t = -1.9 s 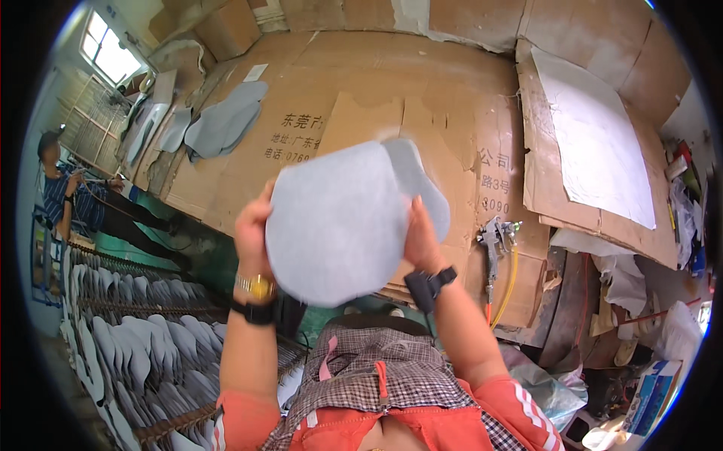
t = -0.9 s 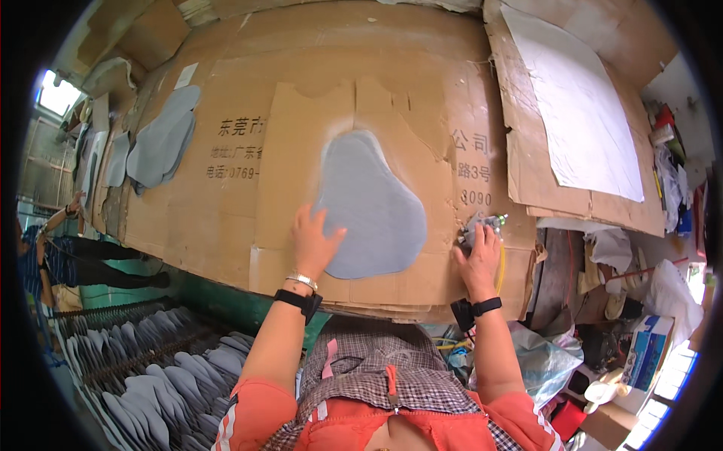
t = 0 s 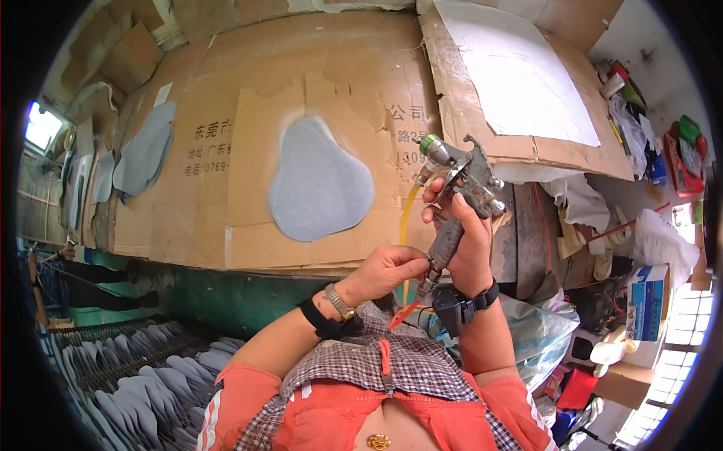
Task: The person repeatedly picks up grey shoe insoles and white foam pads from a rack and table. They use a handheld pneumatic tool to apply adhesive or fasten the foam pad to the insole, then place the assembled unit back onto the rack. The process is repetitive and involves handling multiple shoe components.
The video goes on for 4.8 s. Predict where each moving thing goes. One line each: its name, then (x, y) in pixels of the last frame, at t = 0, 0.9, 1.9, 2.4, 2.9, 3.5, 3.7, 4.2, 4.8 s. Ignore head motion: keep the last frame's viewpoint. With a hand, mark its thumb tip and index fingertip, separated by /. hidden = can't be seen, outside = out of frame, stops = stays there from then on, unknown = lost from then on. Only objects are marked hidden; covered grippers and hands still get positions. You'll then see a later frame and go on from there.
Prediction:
metal pneumatic spray gun: (463, 186) (491, 324) (477, 329) (486, 283) (504, 309) (511, 319) (506, 302) (481, 332) (460, 345)
grey pear-shaped fabric piece: (320, 184) (320, 184) (320, 184) (320, 184) (320, 184) (320, 182) (321, 182) (206, 230) (175, 245)
left hand: (424, 266)/(431, 271) (284, 294)/(282, 293) (296, 283)/(294, 281) (290, 245)/(291, 244) (296, 230)/(287, 222) (298, 222)/(286, 220) (300, 224)/(286, 220) (178, 222)/(174, 210) (150, 254)/(146, 241)
right hand: (458, 197)/(447, 178) (467, 352)/(479, 302) (457, 358)/(470, 302) (464, 318)/(472, 262) (481, 340)/(491, 288) (493, 344)/(501, 299) (485, 332)/(498, 282) (466, 359)/(474, 306) (437, 373)/(452, 317)

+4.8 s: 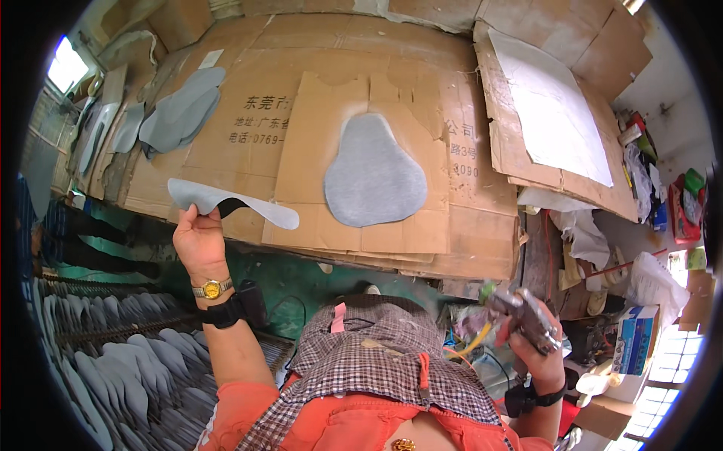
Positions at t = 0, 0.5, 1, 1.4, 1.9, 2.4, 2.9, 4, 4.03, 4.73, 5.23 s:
metal pneumatic spray gun: (526, 316) (542, 325) (524, 313) (535, 340) (547, 312) (541, 338) (544, 325) (359, 217) (355, 214) (226, 226) (219, 230)
grey pear-shaped fabric piece: (232, 200) (225, 209) (229, 213) (232, 222) (237, 221) (247, 217) (248, 215) hidden hidden hidden hidden
left hand: (189, 207)/(187, 192) (190, 212)/(191, 195) (189, 219)/(188, 200) (196, 223)/(190, 204) (205, 225)/(197, 207) (209, 221)/(204, 206) (210, 218)/(205, 205) unknown
right hand: (512, 338)/(519, 294) (526, 341)/(537, 302) (506, 336)/(518, 294) (519, 358)/(531, 312) (528, 340)/(537, 293) (533, 355)/(540, 312) (533, 347)/(541, 305) (365, 236)/(346, 217) (360, 235)/(341, 215) (231, 242)/(227, 233) (225, 245)/(221, 236)

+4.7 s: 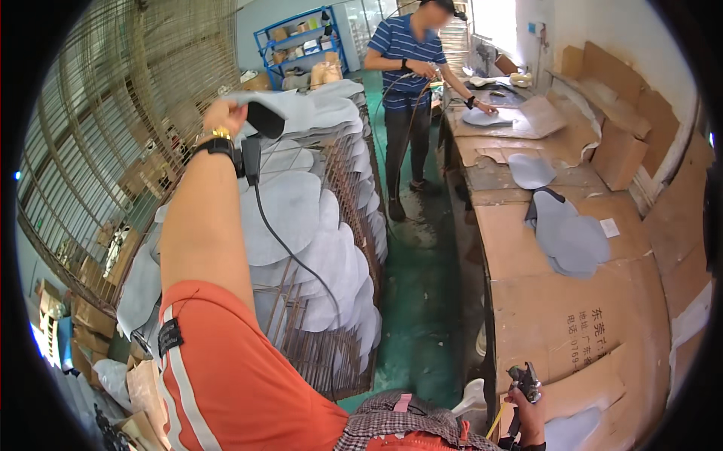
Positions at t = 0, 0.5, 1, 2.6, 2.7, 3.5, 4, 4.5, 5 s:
metal pneumatic spray gun: (525, 382) (521, 376) (479, 400) (441, 434) (443, 429) (376, 419) (352, 407) (338, 394) (383, 383)
grey pear-shaped fabric piece: (258, 113) (231, 144) (209, 189) hidden hidden hidden hidden hidden hidden
hinged wire rack shelf: (119, 130) (119, 130) (119, 130) (119, 130) (119, 130) (98, 176) (101, 201) (250, 227) (324, 244)
left hand: (231, 100)/(233, 98) (227, 132)/(221, 136) unknown
right hand: (514, 391)/(518, 383) (510, 386)/(514, 376) (469, 414)/(472, 396) (425, 439)/(429, 435) (426, 436)/(428, 432) (365, 423)/(370, 413) (329, 401)/(355, 386) (312, 393)/(346, 371) (349, 388)/(394, 360)

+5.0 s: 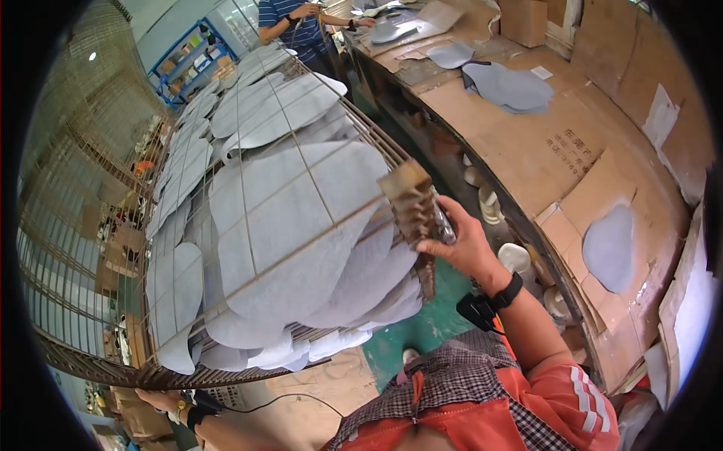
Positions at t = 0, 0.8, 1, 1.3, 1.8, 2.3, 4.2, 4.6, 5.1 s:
metal pneumatic spray gun: (443, 223) (662, 324) (663, 341) (664, 351) (656, 338) (644, 304) (644, 391) (658, 365) (663, 359)
grey pear-shaped fabric piece: (610, 249) (610, 249) (610, 249) (610, 249) (615, 245) (670, 218) hidden hidden hidden
left hand: (136, 389)/(137, 380) (566, 244)/(563, 240) (568, 253)/(566, 247) (569, 254)/(565, 250) (595, 238)/(593, 235) (664, 173)/(663, 160) (573, 238)/(576, 226) (553, 244)/(554, 234) (554, 254)/(552, 250)
right hand: (419, 248)/(437, 199) (657, 329)/(657, 317) (661, 346)/(661, 336) (661, 354)/(661, 347) (651, 342)/(652, 334) (639, 313)/(639, 305) (639, 393)/(642, 383) (652, 370)/(648, 368) (657, 364)/(659, 355)

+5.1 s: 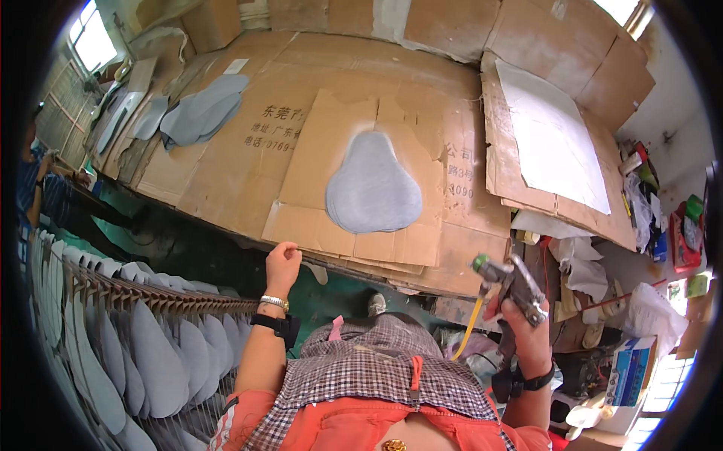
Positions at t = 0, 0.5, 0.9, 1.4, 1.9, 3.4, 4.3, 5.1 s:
metal pneumatic spray gun: (515, 285) (536, 257) (534, 251) (534, 288) (534, 287) (526, 273) (527, 299) (517, 325)
grey pear-shaped fabric piece: (373, 187) (373, 187) (373, 187) (373, 187) (391, 168) (258, 194) (240, 209) (247, 204)
left hand: (298, 251)/(295, 248) (328, 228)/(327, 223) (334, 218)/(330, 210) (334, 215)/(331, 213) (342, 211)/(338, 208) (214, 211)/(205, 192) (210, 223)/(202, 205) (217, 212)/(210, 193)
right hand: (505, 303)/(505, 280) (528, 276)/(525, 250) (525, 271)/(525, 240) (532, 300)/(528, 271) (531, 305)/(528, 275) (519, 290)/(520, 263) (520, 315)/(521, 277) (510, 342)/(517, 302)

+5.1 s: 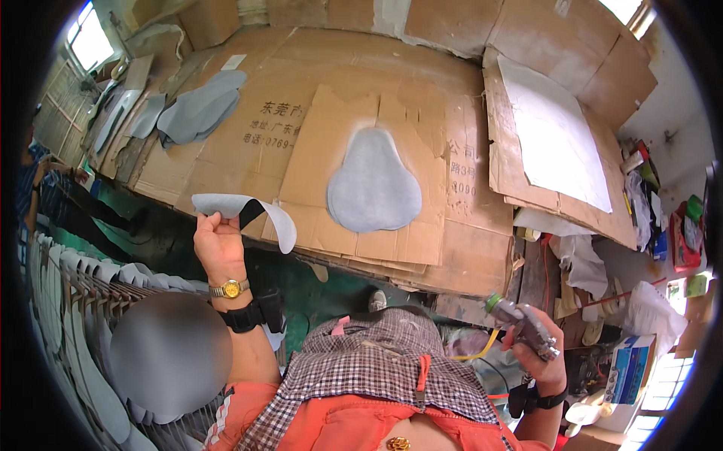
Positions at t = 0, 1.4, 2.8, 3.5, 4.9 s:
metal pneumatic spray gun: (524, 326) (448, 238) (517, 266) (504, 277) (514, 337)
grey pear-shaped fabric piece: (249, 210) (120, 164) hidden hidden hidden
grey pear-shaped fabric piece: (374, 186) (374, 186) (374, 186) (398, 161) (213, 213)
left hand: (216, 214)/(207, 194) (61, 199)/(55, 159) (343, 227)/(338, 225) (345, 213)/(343, 211) (179, 207)/(183, 201)
right hand: (518, 344)/(524, 303) (448, 256)/(439, 242) (507, 282)/(509, 256) (495, 295)/(499, 264) (501, 354)/(507, 316)

